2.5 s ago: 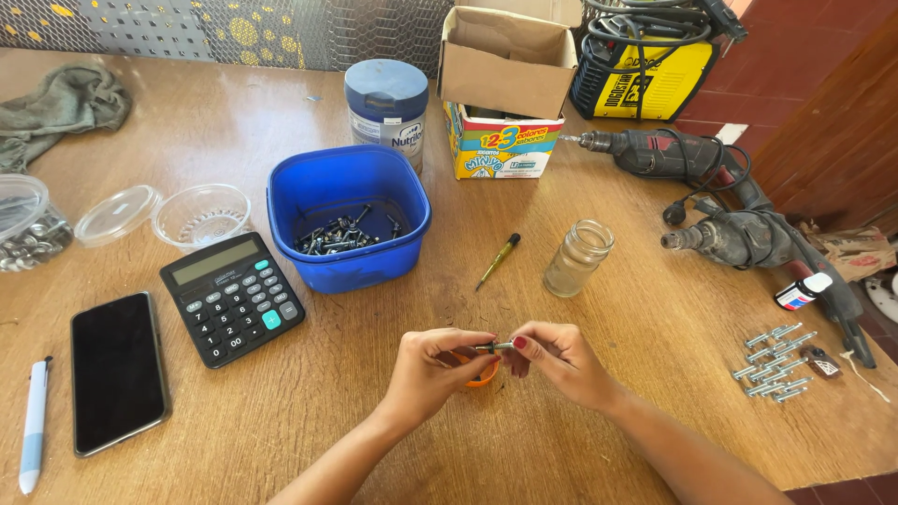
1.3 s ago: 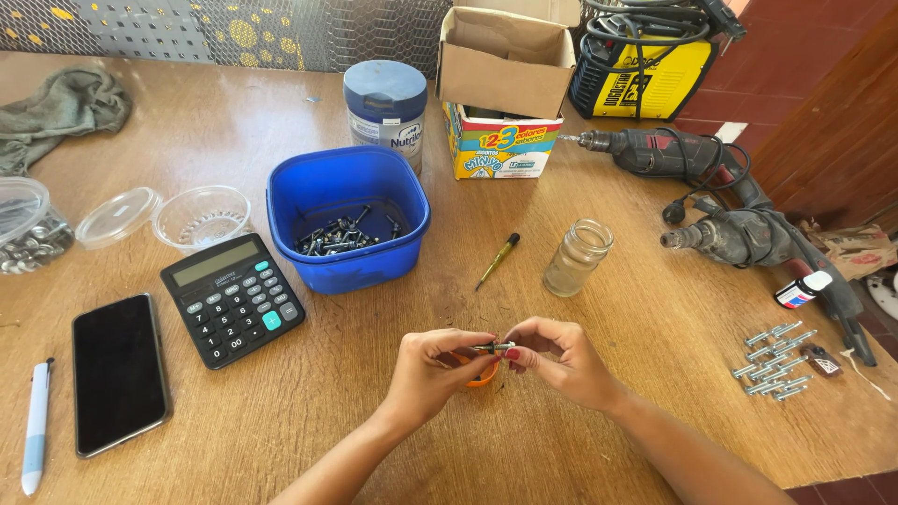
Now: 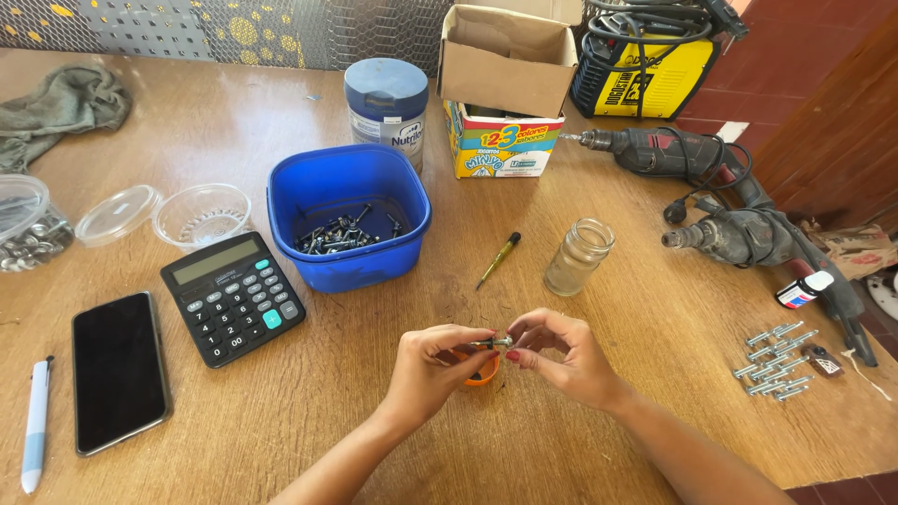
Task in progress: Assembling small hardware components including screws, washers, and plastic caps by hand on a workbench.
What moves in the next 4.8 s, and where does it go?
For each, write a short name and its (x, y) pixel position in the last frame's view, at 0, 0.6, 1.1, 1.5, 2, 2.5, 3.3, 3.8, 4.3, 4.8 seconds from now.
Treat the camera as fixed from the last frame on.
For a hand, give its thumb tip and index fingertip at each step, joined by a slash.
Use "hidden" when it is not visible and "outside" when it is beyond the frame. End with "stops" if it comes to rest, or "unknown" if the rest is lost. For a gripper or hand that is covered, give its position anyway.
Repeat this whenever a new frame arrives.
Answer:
left hand: (497, 356)/(496, 338) (495, 355)/(496, 338) (501, 362)/(501, 346) (500, 360)/(498, 342) (502, 363)/(498, 346) (503, 365)/(500, 350) (504, 364)/(501, 351) (503, 363)/(500, 350) (501, 360)/(498, 348) (504, 367)/(503, 355)
right hand: (509, 358)/(509, 337) (513, 348)/(502, 342) (513, 349)/(509, 366) (508, 361)/(507, 343) (514, 351)/(506, 362) (512, 356)/(502, 360) (515, 350)/(512, 370) (511, 358)/(506, 350) (508, 362)/(502, 346) (512, 352)/(512, 379)

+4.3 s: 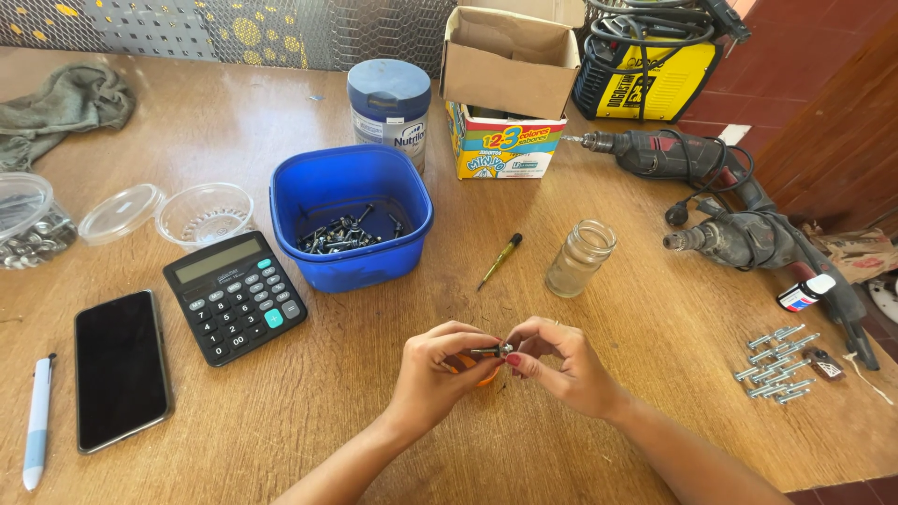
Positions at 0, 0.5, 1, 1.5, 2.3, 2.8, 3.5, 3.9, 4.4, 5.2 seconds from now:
left hand: (503, 361)/(500, 349) (506, 368)/(505, 356) (506, 368)/(505, 358) (499, 358)/(494, 328) (508, 362)/(507, 332) stops
right hand: (509, 362)/(504, 347) (513, 352)/(514, 379) (511, 358)/(507, 372) (507, 373)/(503, 363) (507, 379)/(500, 362) (514, 373)/(501, 362) (512, 375)/(499, 361) (517, 365)/(493, 360) (513, 374)/(497, 357) (512, 372)/(496, 366)

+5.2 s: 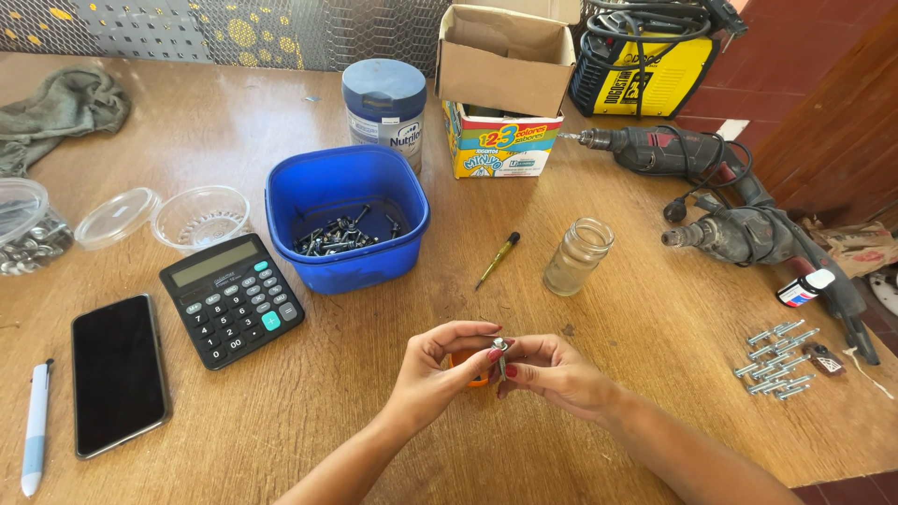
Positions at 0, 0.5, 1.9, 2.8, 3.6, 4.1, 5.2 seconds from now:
silver hex-head screw: hidden hidden (762, 377) (654, 312) (497, 324) (487, 329) (487, 322)
small black washer: hidden (474, 371) (474, 371) hidden hidden (470, 320) (469, 320)
left hand: (498, 354)/(501, 332) (383, 267)/(360, 227) (479, 385)/(468, 365) (471, 373)/(473, 383) (482, 382)/(473, 375) (467, 327)/(466, 309) (471, 331)/(472, 316)
right hand: (509, 372)/(493, 367) (496, 380)/(484, 365) (765, 385)/(774, 378) (672, 315)/(666, 303) (499, 332)/(489, 308) (493, 333)/(487, 324) (502, 335)/(502, 310)

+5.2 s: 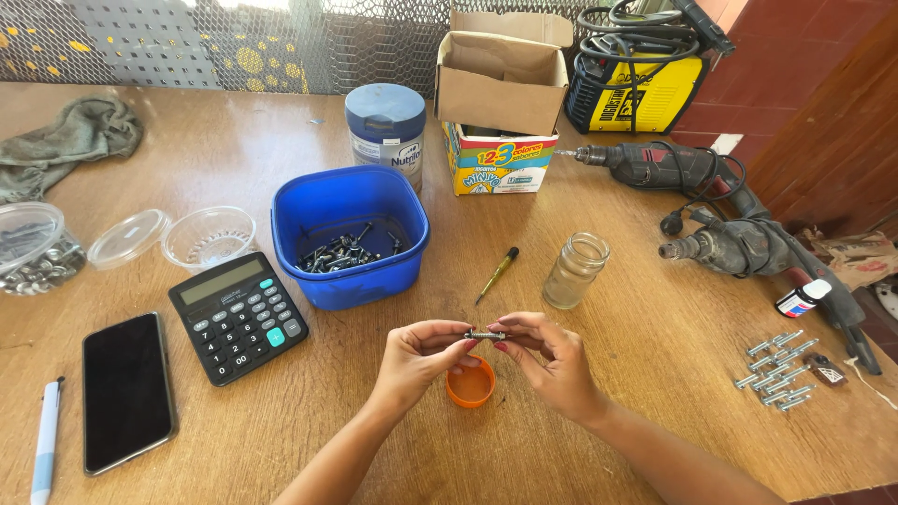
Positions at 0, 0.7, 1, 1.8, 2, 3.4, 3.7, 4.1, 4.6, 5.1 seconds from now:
small black washer: (469, 334) (476, 343) (474, 339) (475, 345) (471, 342) (480, 350) (475, 342) (475, 345) stops
left hand: (472, 345)/(472, 330) (482, 357)/(479, 340) (478, 351)/(478, 333) (483, 360)/(479, 341) (480, 356)/(478, 337) (486, 362)/(483, 341) (482, 355)/(480, 335) (485, 356)/(481, 336) (490, 360)/(485, 342) (490, 364)/(486, 345)
right hand: (501, 348)/(500, 323) (507, 344)/(495, 328) (504, 348)/(498, 330) (504, 346)/(495, 344) (497, 352)/(496, 334) (503, 337)/(503, 367) (497, 351)/(496, 331) (499, 347)/(498, 336) (500, 351)/(491, 346) (502, 350)/(497, 358)

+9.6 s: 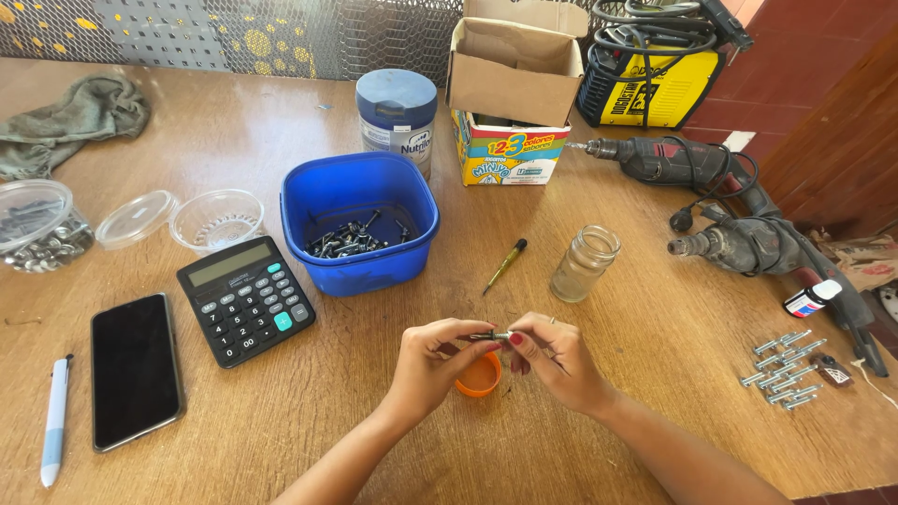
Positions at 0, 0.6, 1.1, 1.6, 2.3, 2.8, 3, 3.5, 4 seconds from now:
right hand: (512, 341)/(500, 347) (512, 340)/(506, 352) (508, 345)/(503, 335) (511, 338)/(508, 361) (511, 339)/(508, 359) (511, 343)/(506, 359) (513, 337)/(516, 370) (510, 343)/(513, 375) (513, 343)/(508, 364)

